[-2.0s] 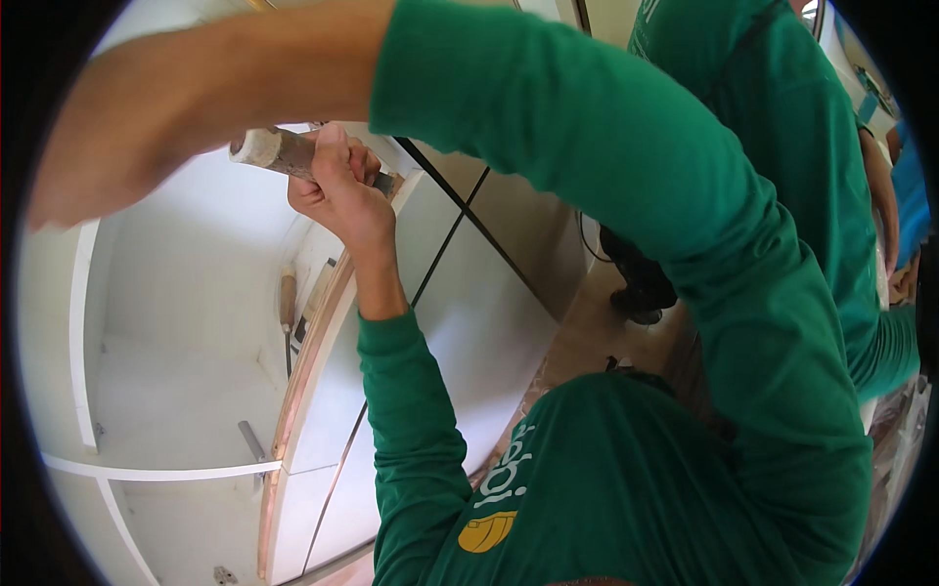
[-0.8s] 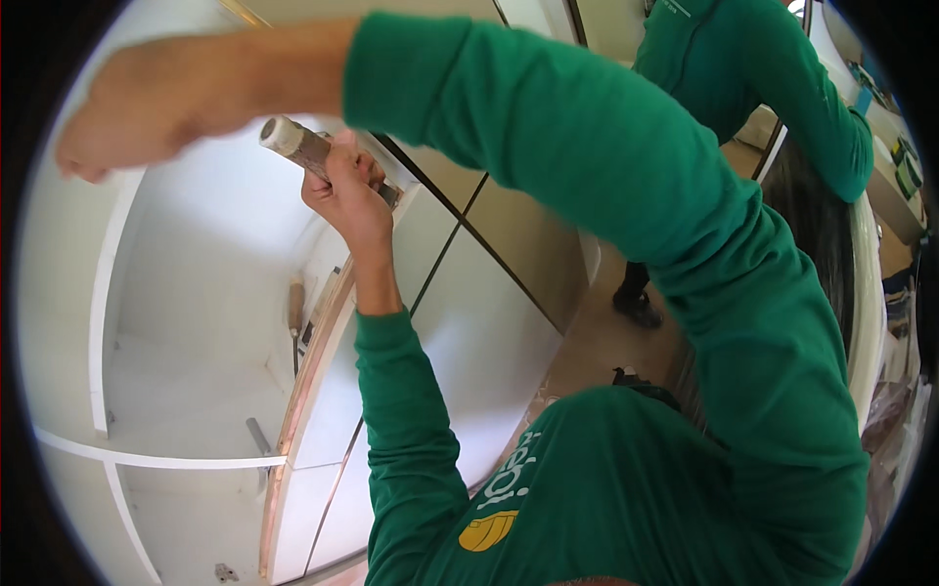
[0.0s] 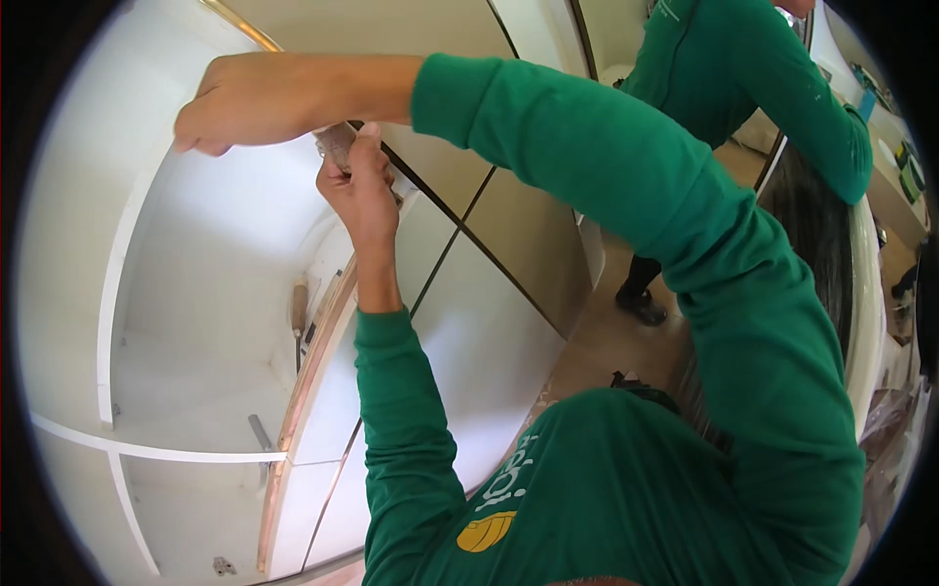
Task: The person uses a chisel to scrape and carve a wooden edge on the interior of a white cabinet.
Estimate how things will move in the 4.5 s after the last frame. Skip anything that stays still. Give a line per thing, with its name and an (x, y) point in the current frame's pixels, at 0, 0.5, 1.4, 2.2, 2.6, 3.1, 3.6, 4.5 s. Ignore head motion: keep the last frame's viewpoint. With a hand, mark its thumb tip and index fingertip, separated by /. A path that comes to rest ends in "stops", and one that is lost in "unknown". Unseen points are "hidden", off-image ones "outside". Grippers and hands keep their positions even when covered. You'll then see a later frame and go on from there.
wide chisel with wooden handle: (354, 158) (344, 162) (487, 194) (470, 198) (464, 203) (474, 193) (467, 188) (476, 209)
left hand: (365, 134)/(365, 168) (340, 141)/(351, 175) (566, 215)/(513, 187) (547, 209)/(483, 196) (550, 219)/(482, 203) (541, 198)/(480, 191) (533, 186)/(477, 195) (542, 220)/(483, 208)
right hand: (180, 147)/(235, 144) (419, 39)/(447, 84) (546, 158)/(528, 161) (531, 157)/(531, 161) (558, 143)/(527, 65) (534, 101)/(500, 72) (509, 109)/(489, 111) (512, 188)/(501, 159)

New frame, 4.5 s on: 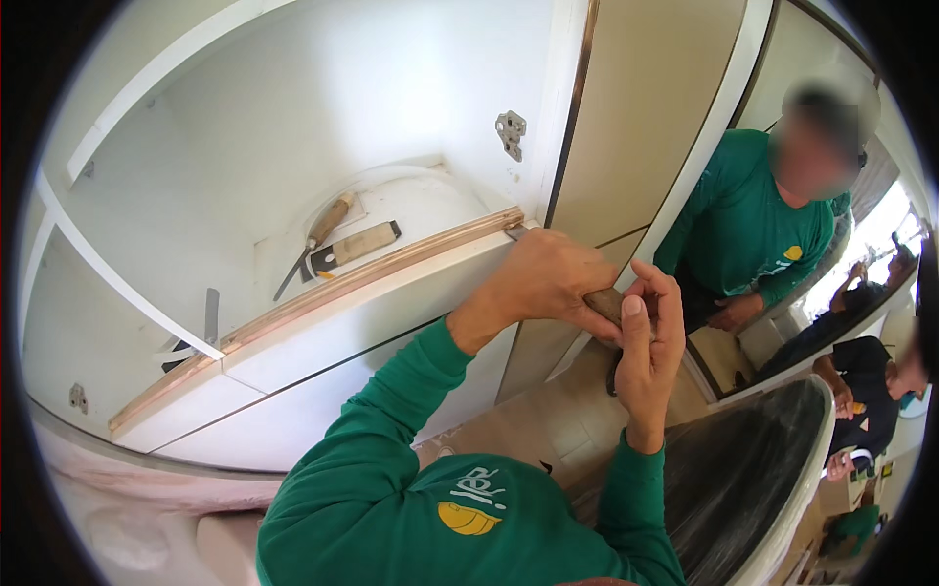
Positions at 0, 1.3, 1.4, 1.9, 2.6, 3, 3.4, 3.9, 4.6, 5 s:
wide chisel with wooden handle: (580, 286) (587, 284) (587, 283) (582, 280) (574, 288) (667, 326) (631, 340) (638, 332) (641, 326) (596, 333)
left hand: (615, 333)/(582, 288) (623, 338)/(579, 284) (626, 335)/(584, 281) (623, 333)/(577, 282) (564, 308)/(556, 267) (513, 231)/(507, 214) (485, 232)/(503, 219) (427, 174)/(423, 160) (490, 225)/(491, 197) (593, 361)/(610, 321)
right hand: (630, 301)/(634, 269) (689, 294)/(658, 253) (687, 290)/(660, 250) (788, 346)/(762, 270) (594, 310)/(595, 298) (683, 361)/(652, 345) (652, 370)/(623, 353) (659, 361)/(627, 349) (650, 362)/(632, 342) (611, 361)/(616, 347)

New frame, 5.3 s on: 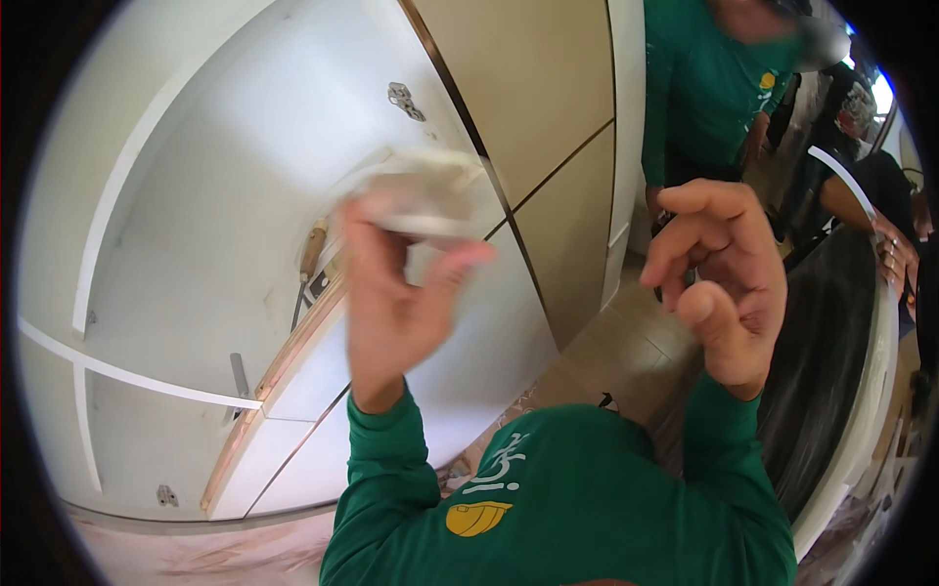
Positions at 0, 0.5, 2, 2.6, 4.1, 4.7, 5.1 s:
wide chisel with wooden handle: (414, 202) (368, 152) (365, 171) (370, 181) (412, 97) (396, 112) (428, 80)
left hand: (485, 239)/(425, 186) (404, 131)/(364, 133) (332, 123)/(365, 159) (344, 126)/(376, 165) (429, 59)/(431, 94) (442, 53)/(438, 101) (470, 29)/(465, 80)
right hand: (663, 292)/(664, 198) (661, 273)/(658, 224) (661, 283)/(658, 239) (648, 298)/(649, 245) (185, 60)/(205, 59) (216, 58)/(229, 54) (232, 14)/(264, 19)

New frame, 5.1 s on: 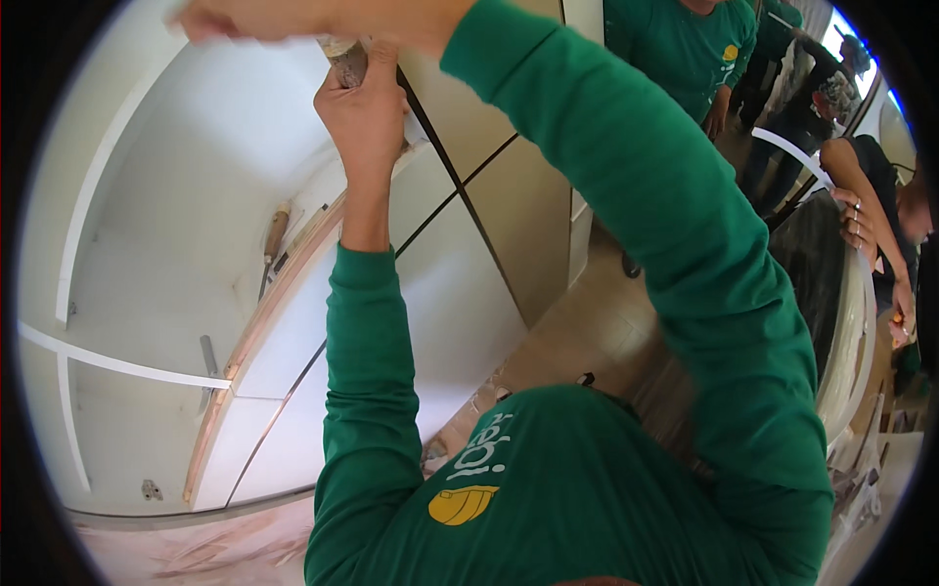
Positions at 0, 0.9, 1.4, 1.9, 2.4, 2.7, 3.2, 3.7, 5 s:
wide chisel with wooden handle: (357, 79) (359, 94) (356, 94) (453, 147) (541, 243) (564, 210) (542, 212) (503, 192) (475, 169)
left hand: (393, 29)/(391, 76) (396, 69)/(395, 94) (388, 70)/(390, 90) (479, 134)/(458, 131) (498, 225)/(518, 195) (380, 169)/(381, 160) (381, 172)/(381, 167) (347, 164)/(346, 155) (491, 190)/(490, 149)
right hand: (184, 41)/(211, 42) (206, 80)/(221, 80) (195, 80)/(220, 72) (495, 53)/(491, 62) (582, 274)/(561, 267) (601, 250)/(575, 235) (588, 244)/(571, 222) (563, 224)/(543, 183) (531, 189)/(501, 153)

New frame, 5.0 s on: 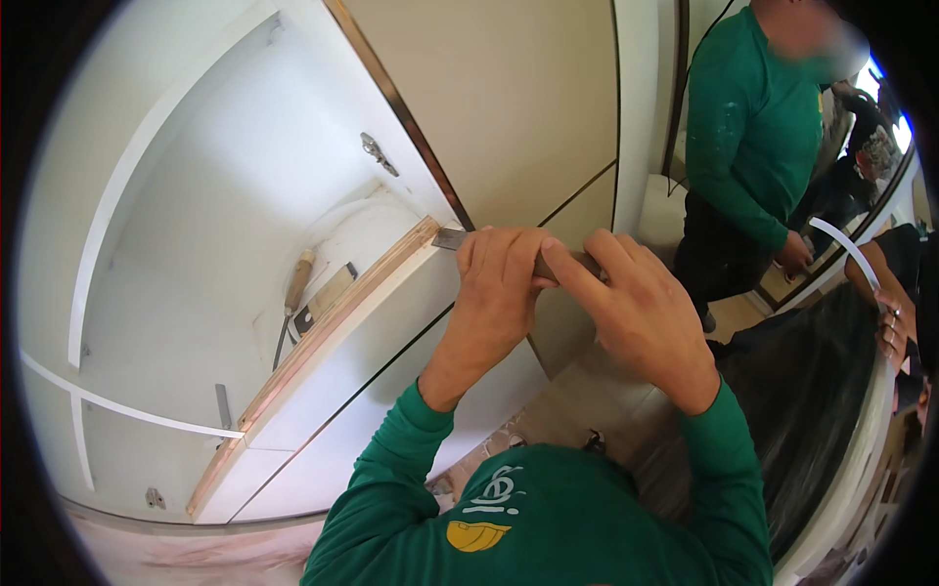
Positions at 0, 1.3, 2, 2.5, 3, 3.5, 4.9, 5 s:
wide chisel with wooden handle: (528, 256) (525, 246) (587, 339) (604, 307) (517, 268) (511, 262) (500, 265) (492, 278)
left hand: (543, 274)/(549, 236) (542, 262)/(545, 228) (424, 239)/(444, 223) (305, 262)/(317, 236) (461, 270)/(394, 219) (479, 257)/(403, 254) (471, 260)/(402, 243) (470, 261)/(406, 242)
right hand: (588, 294)/(562, 250) (562, 211)/(589, 152) (610, 373)/(612, 326) (623, 338)/(626, 300) (545, 296)/(557, 264) (533, 291)/(548, 250) (524, 297)/(537, 257) (514, 313)/(529, 269)

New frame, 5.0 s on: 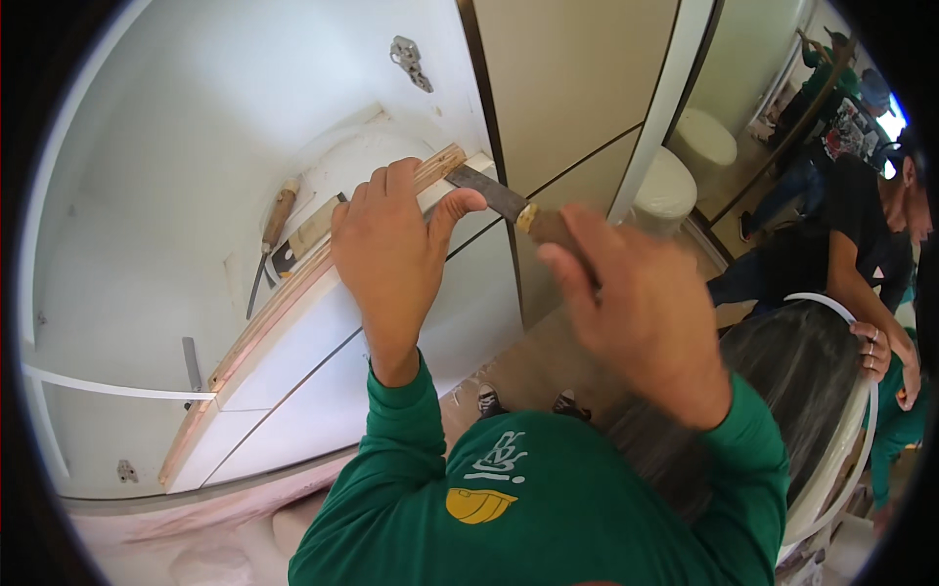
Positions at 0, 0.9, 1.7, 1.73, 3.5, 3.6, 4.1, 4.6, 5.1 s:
wide chisel with wooden handle: (525, 217) (462, 135) (352, 127) (353, 126) (385, 119) (385, 94) (403, 77) (418, 67) (375, 105)
left hand: (487, 197)/(411, 170) (479, 189)/(472, 110) (396, 118)/(374, 125) (401, 116)/(377, 122) (435, 121)/(398, 102) (441, 115)/(404, 95) (441, 115)/(410, 100) (440, 118)/(410, 105) (434, 125)/(402, 117)
right hand: (548, 259)/(567, 213) (572, 145)/outside (626, 295)/(695, 107) (641, 306)/(711, 136) unknown

